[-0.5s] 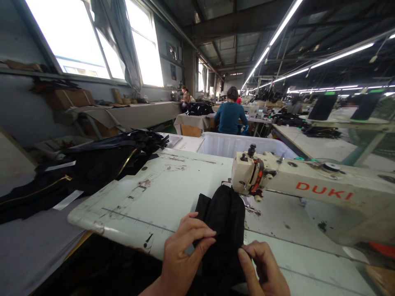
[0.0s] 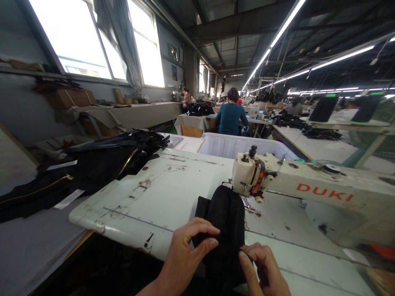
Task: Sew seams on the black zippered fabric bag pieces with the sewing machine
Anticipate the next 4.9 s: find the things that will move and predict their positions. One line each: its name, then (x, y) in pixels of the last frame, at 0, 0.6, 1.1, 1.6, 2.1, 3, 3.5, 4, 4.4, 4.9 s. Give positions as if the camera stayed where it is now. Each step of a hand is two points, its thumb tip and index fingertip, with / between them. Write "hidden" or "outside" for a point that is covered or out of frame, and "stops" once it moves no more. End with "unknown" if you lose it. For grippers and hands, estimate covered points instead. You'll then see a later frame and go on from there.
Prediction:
black zippered fabric bag piece: (222, 230) (215, 233) (201, 232) (207, 229) (206, 214) (207, 197) (206, 197) (206, 198) (208, 198) (212, 196)
left hand: (216, 239)/(219, 235) (202, 239)/(207, 242) (233, 208)/(230, 208) (236, 209)/(233, 209) (247, 230)/(250, 221) (231, 223)/(240, 209) (233, 221)/(241, 208) (233, 222)/(240, 208) (235, 222)/(240, 205) (232, 208)/(235, 211)

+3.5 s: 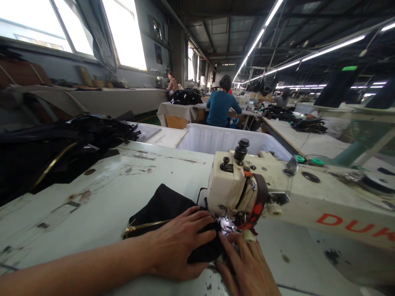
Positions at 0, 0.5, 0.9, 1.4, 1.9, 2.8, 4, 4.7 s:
black zippered fabric bag piece: (171, 219) (171, 219) (172, 221) (176, 223) (177, 222) (171, 215) (175, 196) (161, 208)
left hand: (207, 266)/(221, 237) (208, 267)/(220, 238) (210, 267)/(220, 232) (206, 243)/(211, 249) (208, 250)/(211, 255) (209, 256)/(217, 246) (207, 222)/(213, 225) (196, 236)/(206, 229)
right hand: (222, 260)/(220, 234) (222, 260)/(220, 235) (228, 255)/(224, 238) (234, 256)/(228, 248) (229, 260)/(218, 241) (221, 256)/(216, 240) (224, 244)/(220, 230) (221, 266)/(219, 253)

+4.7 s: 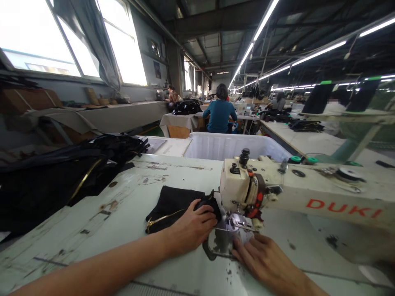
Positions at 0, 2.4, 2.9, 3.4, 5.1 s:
black zippered fabric bag piece: (182, 209) (168, 277) (174, 294) outside (157, 279)
left hand: (213, 230)/(222, 225) (143, 279)/(157, 261) unknown
right hand: (237, 253)/(235, 244) (228, 275)/(214, 263) unknown

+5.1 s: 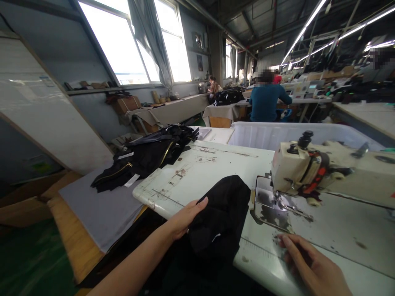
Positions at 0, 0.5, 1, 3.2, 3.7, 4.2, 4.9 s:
black zippered fabric bag piece: (221, 215) (217, 196) (225, 212) hidden hidden hidden hidden
black zippered fabric bag piece: (154, 155) (154, 155) (154, 155) (154, 155) (153, 150) (211, 206) (248, 250)
left hand: (207, 198)/(213, 208) (209, 189)/(212, 183) (216, 201)/(218, 190) (172, 164)/(170, 160) (159, 156)/(157, 152) (193, 183)/(199, 188) (255, 228)/(251, 230)

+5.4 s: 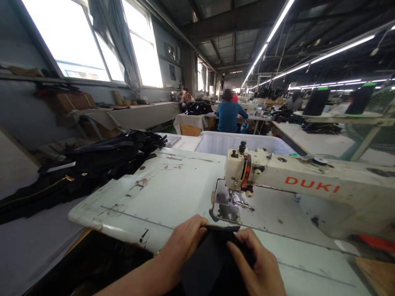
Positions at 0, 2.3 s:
black zippered fabric bag piece: (213, 263) (222, 276)
left hand: (206, 226)/(206, 235) (219, 247)/(235, 243)
right hand: (231, 245)/(235, 251) (238, 269)/(231, 261)

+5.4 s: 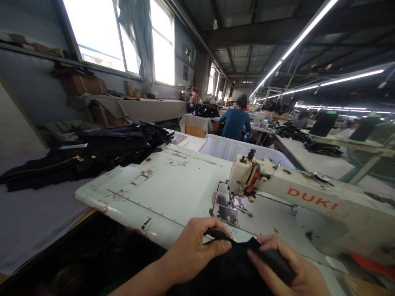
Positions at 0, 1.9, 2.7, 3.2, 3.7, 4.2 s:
black zippered fabric bag piece: (231, 267) (223, 259) (223, 256) (221, 257) (220, 261) (217, 259)
left hand: (231, 244)/(230, 242) (228, 242)/(225, 238) (224, 238)/(223, 236) (223, 241)/(220, 239) (223, 243)/(221, 241) (220, 239)/(220, 235)

